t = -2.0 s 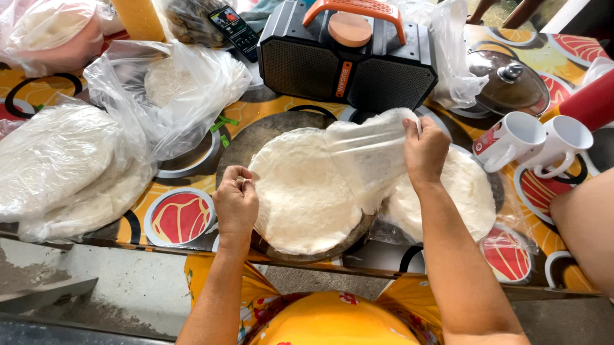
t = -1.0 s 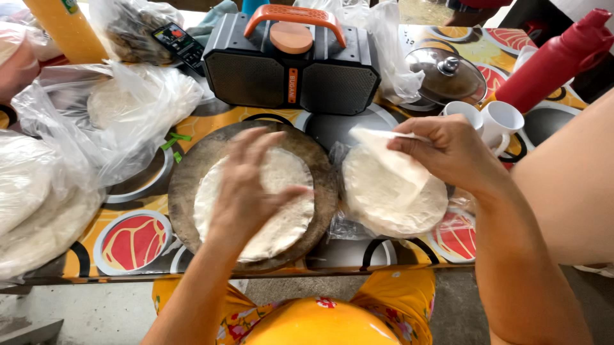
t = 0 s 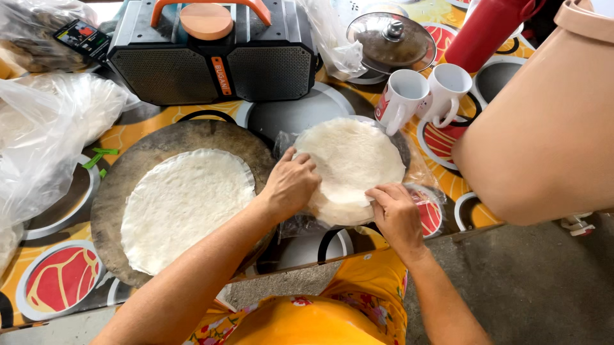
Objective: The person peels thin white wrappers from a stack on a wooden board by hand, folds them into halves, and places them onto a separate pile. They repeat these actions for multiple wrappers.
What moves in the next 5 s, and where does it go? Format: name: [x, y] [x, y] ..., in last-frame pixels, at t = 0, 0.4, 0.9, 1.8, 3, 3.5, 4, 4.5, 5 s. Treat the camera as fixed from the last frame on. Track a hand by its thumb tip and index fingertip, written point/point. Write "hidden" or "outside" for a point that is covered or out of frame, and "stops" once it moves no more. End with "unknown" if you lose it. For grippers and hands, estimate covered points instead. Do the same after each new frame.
thin stack of white round wrappers: [187, 209] [187, 209] [187, 209] [204, 229] [205, 251] [204, 253] [200, 254] stops
left hand: [308, 179]/[309, 181] [292, 190]/[296, 175] [137, 303]/[129, 293] [220, 300]/[227, 302] [204, 313]/[200, 293] [182, 313]/[182, 290] [177, 308]/[176, 286] [171, 305]/[171, 286] [173, 305]/[171, 287]
right hand: [375, 197]/[370, 190] [361, 212]/[364, 200] [261, 254]/[261, 238] [258, 282]/[250, 277] [289, 248]/[283, 257] [291, 262]/[288, 266] [282, 270]/[282, 252] [273, 264]/[270, 262] [275, 271]/[276, 265]

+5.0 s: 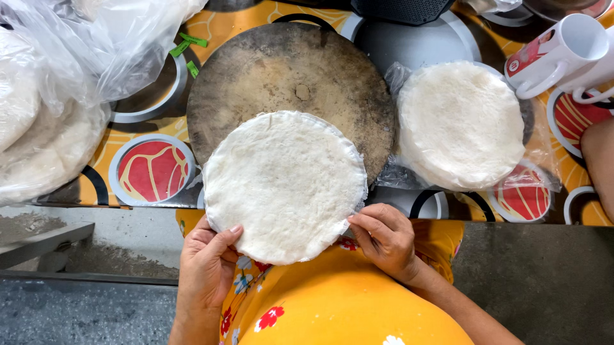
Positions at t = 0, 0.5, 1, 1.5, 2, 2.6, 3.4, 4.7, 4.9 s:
thin stack of white round wrappers: [284, 187] [284, 188] [283, 188] [217, 163] [309, 169] [308, 171] [307, 177] [300, 169] [299, 166]
left hand: [236, 228]/[234, 208] [231, 229]/[233, 214] [230, 229]/[231, 211] [191, 172]/[191, 151] [282, 246]/[294, 225] [288, 247]/[294, 249] [276, 243]/[284, 241] [313, 227]/[300, 212] [356, 209]/[348, 203]
right hand: [351, 223]/[356, 218] [359, 219]/[350, 227] [356, 221]/[349, 228] [363, 211]/[352, 215] [404, 192]/[368, 201] [377, 205]/[367, 208] [381, 200]/[373, 203] [367, 202]/[357, 196] [362, 204]/[357, 199]

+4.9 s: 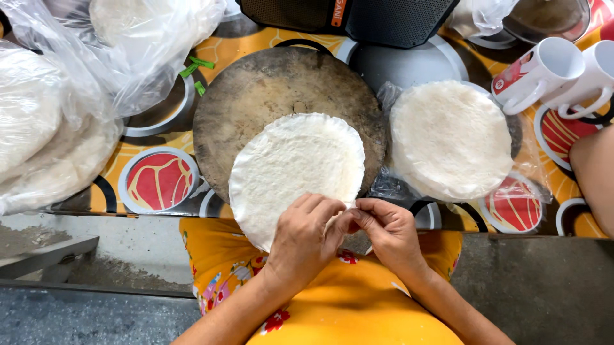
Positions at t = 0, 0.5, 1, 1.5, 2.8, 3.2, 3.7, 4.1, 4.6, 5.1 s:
thin stack of white round wrappers: [296, 177] [295, 177] [291, 175] [271, 164] [272, 170] [286, 176] [268, 194] [269, 178] [170, 34] [263, 107]
thin white round wrapper: hidden hidden hidden [332, 203] [329, 220] [344, 236] [374, 193] [434, 188] [607, 253] [335, 114]
left hand: [348, 216]/[341, 210] [332, 202]/[328, 201] [353, 218]/[328, 203] [287, 168]/[285, 172] [300, 196]/[307, 184] [333, 191]/[317, 184] [221, 142]/[234, 149] [182, 122]/[193, 122] [268, 85]/[270, 77] [248, 146]/[273, 150]
right hand: [357, 214]/[352, 209] [356, 203]/[348, 197] [349, 199]/[345, 199] [358, 197]/[353, 202] [356, 180]/[360, 154] [343, 174]/[348, 184] [429, 146]/[418, 156] [539, 163]/[526, 166] [598, 184]/[579, 175] [441, 74]/[416, 73]

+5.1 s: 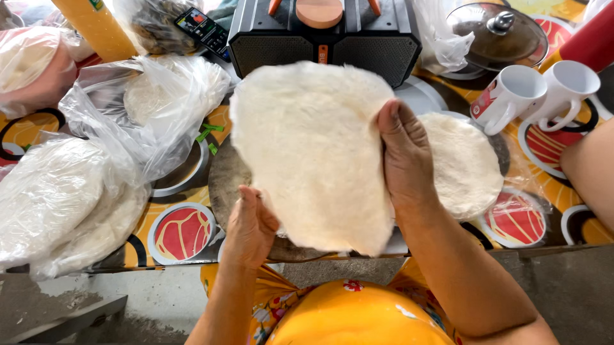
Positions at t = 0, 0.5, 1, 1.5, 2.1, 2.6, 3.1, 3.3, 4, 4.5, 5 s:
thin stack of white round wrappers: [257, 160] [311, 191] [276, 168] stops
thin white round wrapper: [315, 158] [479, 251] [397, 231] [332, 203] [329, 213] [327, 212] [323, 228] stops
left hand: [251, 193]/[273, 194] [286, 199]/[284, 180] [272, 158]/[245, 132] [249, 246]/[258, 244] [310, 269]/[319, 273] [309, 274]/[316, 275] [295, 289]/[300, 282] [309, 292]/[314, 286] [317, 297]/[320, 298] [315, 294]/[319, 295] [303, 290]/[309, 293]
right hand: [390, 117]/[373, 118] [544, 221]/[518, 212] [422, 170]/[411, 167] [386, 192]/[376, 188] [375, 252]/[367, 240] [376, 256]/[366, 246] [377, 249]/[369, 245] [369, 262]/[360, 255] [358, 280]/[352, 269] [363, 269]/[361, 253] [366, 263]/[363, 252]

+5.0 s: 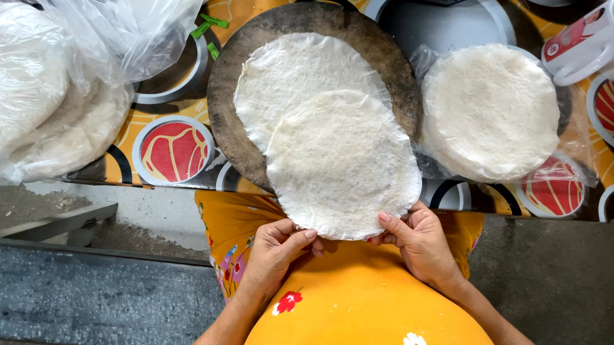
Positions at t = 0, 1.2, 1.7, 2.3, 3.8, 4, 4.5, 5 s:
thin white round wrapper: [342, 165] [337, 166] [337, 165] [334, 170] [319, 178] [319, 178] [318, 177] [321, 173]
left hand: [310, 234]/[316, 237] [338, 239]/[340, 242] [335, 238]/[338, 243] [316, 241]/[321, 249] [264, 222]/[276, 216] [266, 221]/[276, 216] [272, 218]/[280, 212] [278, 214]/[281, 198]
right hand: [385, 216]/[382, 201] [371, 240]/[362, 234] [374, 241]/[365, 238] [404, 207]/[391, 203] [389, 224]/[376, 219] [380, 235]/[374, 235] [384, 227]/[377, 229] [390, 218]/[379, 205]

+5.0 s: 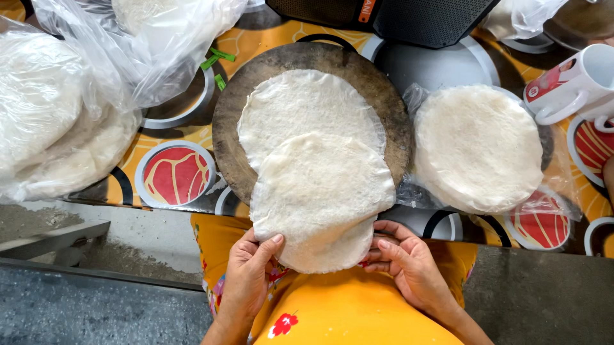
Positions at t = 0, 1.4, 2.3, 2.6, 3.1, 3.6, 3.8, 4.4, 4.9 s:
thin white round wrapper: [319, 199] [344, 187] [342, 182] [342, 184] [350, 189] [352, 192] [354, 192] [352, 181] [350, 183]
left hand: [277, 239]/[280, 223] [325, 263]/[319, 257] [358, 259]/[365, 246] [360, 255]/[361, 247] [293, 250]/[300, 251] [302, 242]/[310, 244] [312, 245]/[318, 247] [328, 248]/[327, 244] [331, 231]/[317, 242]
right hand: [385, 245]/[374, 231] [403, 238]/[386, 234] [411, 228]/[400, 227] [413, 230]/[403, 230] [417, 230]/[402, 225] [402, 239]/[398, 225] [402, 234]/[421, 218] [341, 239]/[343, 233] [340, 233]/[341, 231]

